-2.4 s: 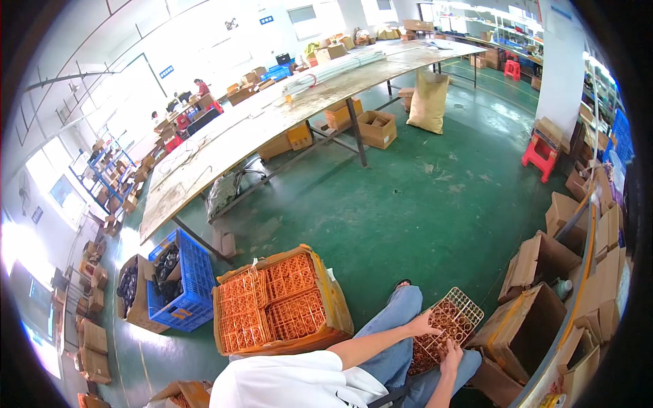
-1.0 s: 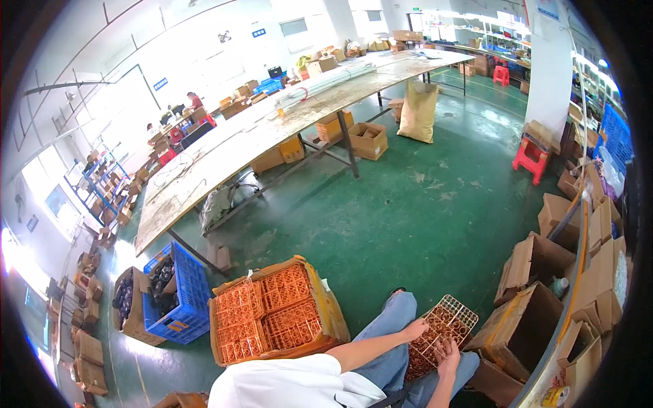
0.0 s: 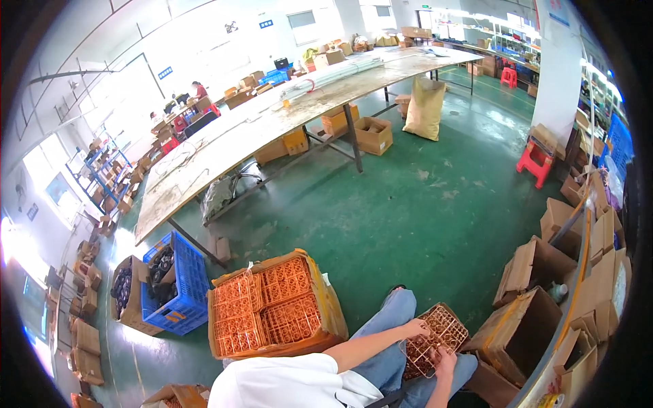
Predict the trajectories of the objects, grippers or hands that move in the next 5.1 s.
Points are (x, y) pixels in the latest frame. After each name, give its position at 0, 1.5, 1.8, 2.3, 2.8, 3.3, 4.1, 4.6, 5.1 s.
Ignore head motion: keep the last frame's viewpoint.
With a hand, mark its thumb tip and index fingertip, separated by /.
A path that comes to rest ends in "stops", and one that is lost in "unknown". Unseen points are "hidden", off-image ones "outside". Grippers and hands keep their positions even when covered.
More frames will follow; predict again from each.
copper-colored plastic sprue grid: (436, 340) (436, 341) (440, 340) (438, 342) (428, 337) (435, 345) (437, 342) (435, 338) (447, 354)
left hand: (432, 333)/(429, 333) (430, 317)/(435, 323) (432, 316)/(437, 320) (446, 329)/(450, 326) (428, 323)/(427, 316) (437, 331)/(435, 324) (442, 319)/(441, 311) outside outside
right hand: (442, 348)/(444, 345) (450, 346)/(451, 341) (455, 346)/(454, 341) (456, 346)/(456, 344) (441, 337)/(438, 337) (446, 338)/(442, 337) (457, 342)/(457, 338) (450, 339)/(447, 333) (450, 355)/(448, 350)

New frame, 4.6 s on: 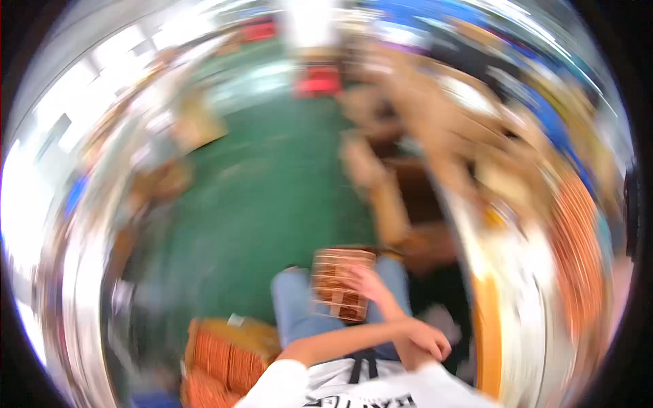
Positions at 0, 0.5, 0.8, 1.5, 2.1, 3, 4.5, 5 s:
copper-colored plastic sprue grid: (342, 283) (359, 286) (353, 285) (361, 280) (490, 325) (569, 387) stops
copper-colored plastic sprue grid: hidden hidden hidden hidden hidden hidden (441, 314) (347, 263)
left hand: (438, 362)/(436, 363) (434, 375)/(430, 373) (426, 369)/(423, 368) (439, 390)/(436, 387) outside (292, 320)/(300, 304) (426, 333)/(433, 310) (339, 302)/(327, 280)
right hand: (357, 270)/(350, 268) (368, 280)/(362, 279) (368, 282)/(362, 282) (363, 297)/(359, 296) (513, 327)/(509, 322) (568, 334)/(581, 327) (424, 357)/(442, 339) (359, 291)/(363, 291)

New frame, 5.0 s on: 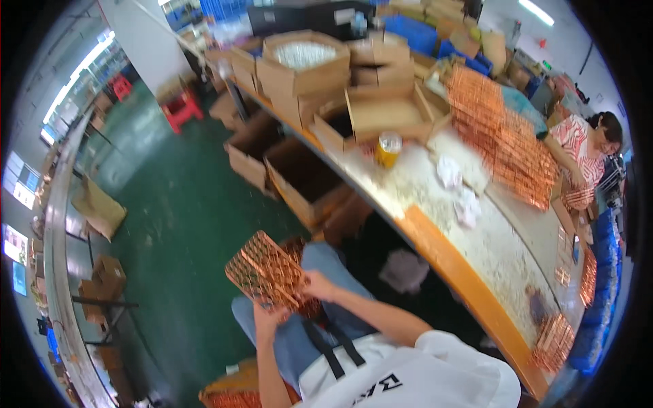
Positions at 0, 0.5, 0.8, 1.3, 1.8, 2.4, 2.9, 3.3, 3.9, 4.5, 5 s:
copper-colored plastic sprue grid: (269, 272) (263, 276) (268, 275) (266, 275) (266, 273) (263, 274) (270, 275) (270, 276) (270, 278) (269, 276) (280, 290)
left hand: (284, 310)/(264, 297) (274, 296)/(258, 292) (275, 298)/(261, 291) (273, 297)/(260, 289) (267, 290)/(260, 287) (266, 289)/(263, 288) (269, 287)/(266, 292) (272, 292)/(268, 290) (269, 292)/(268, 288) (263, 290)/(265, 288) (263, 291)/(268, 293)
right hand: (297, 289)/(299, 287) (287, 280)/(287, 279) (285, 282)/(285, 282) (288, 283)/(286, 278) (288, 283)/(285, 274) (284, 273)/(281, 271) (286, 280)/(288, 278) (284, 279)/(285, 279) (287, 278)/(283, 274) (286, 268)/(281, 272) (287, 278)/(287, 281)

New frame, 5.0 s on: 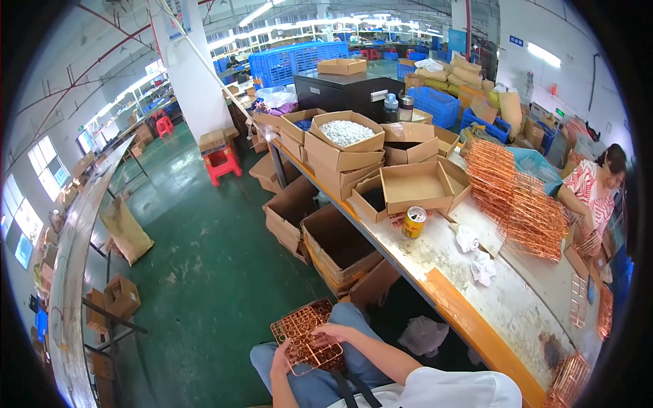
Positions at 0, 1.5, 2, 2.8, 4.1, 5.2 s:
left hand: (286, 341)/(291, 344) (295, 334)/(303, 339) (294, 344)/(293, 343) (297, 338)/(301, 344) (295, 338)/(295, 332) (309, 337)/(302, 331)
right hand: (311, 332)/(311, 335) (318, 328)/(313, 328) (307, 332)/(305, 333) (325, 322)/(322, 326) (315, 328)/(315, 330) (319, 332)/(320, 334)

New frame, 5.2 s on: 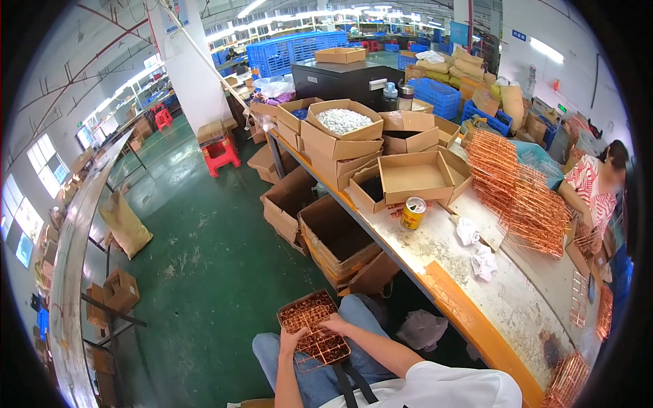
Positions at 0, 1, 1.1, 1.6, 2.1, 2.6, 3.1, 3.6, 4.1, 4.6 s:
copper-colored plastic sprue grid: (315, 337) (317, 334) (317, 332) (309, 328) (495, 256) (584, 300) (584, 300) (584, 300) hidden hidden
copper-colored plastic sprue grid: (567, 381) (567, 381) (567, 381) (567, 381) (567, 381) (567, 381) (565, 389) (567, 382) (518, 372) (271, 347)
left hand: (306, 329)/(299, 323) (301, 327)/(297, 323) (303, 323)/(302, 318) (270, 317)/(284, 311) (325, 336)/(326, 336) (316, 330)/(316, 334) (330, 334)/(332, 337) (324, 337)/(325, 337) (363, 348)/(375, 341) (300, 363)/(291, 360)
right hand: (317, 324)/(318, 326) (324, 316)/(323, 310) (325, 314)/(323, 310) (330, 335)/(325, 340) (531, 286)/(519, 289) (576, 292)/(588, 287) unknown

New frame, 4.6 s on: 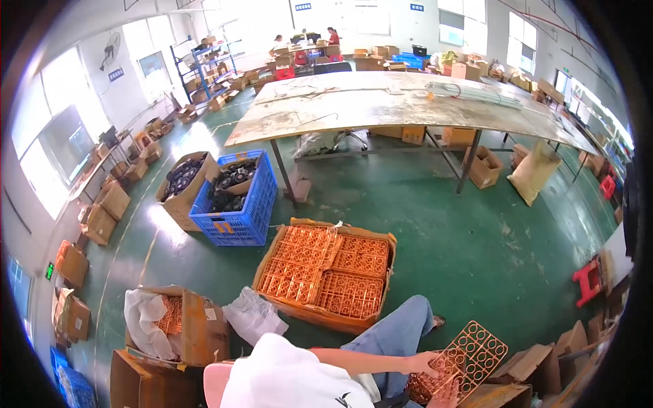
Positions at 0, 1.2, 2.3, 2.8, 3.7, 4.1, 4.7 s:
copper-colored plastic sprue grid: (464, 362) (441, 374) (436, 379) (434, 380) (440, 383) (427, 385) (422, 382)
left hand: (436, 380)/(442, 372) (437, 376)/(441, 363) (439, 371)/(439, 368) (435, 377)/(434, 362) (449, 360)/(449, 361) (433, 372)/(435, 370) (431, 374)/(435, 366)
right hand: (458, 398)/(457, 385) (437, 386)/(439, 386) (444, 388)/(441, 387) (441, 386)/(438, 384) (451, 392)/(447, 387) (443, 390)/(442, 389) (434, 385)/(434, 390)

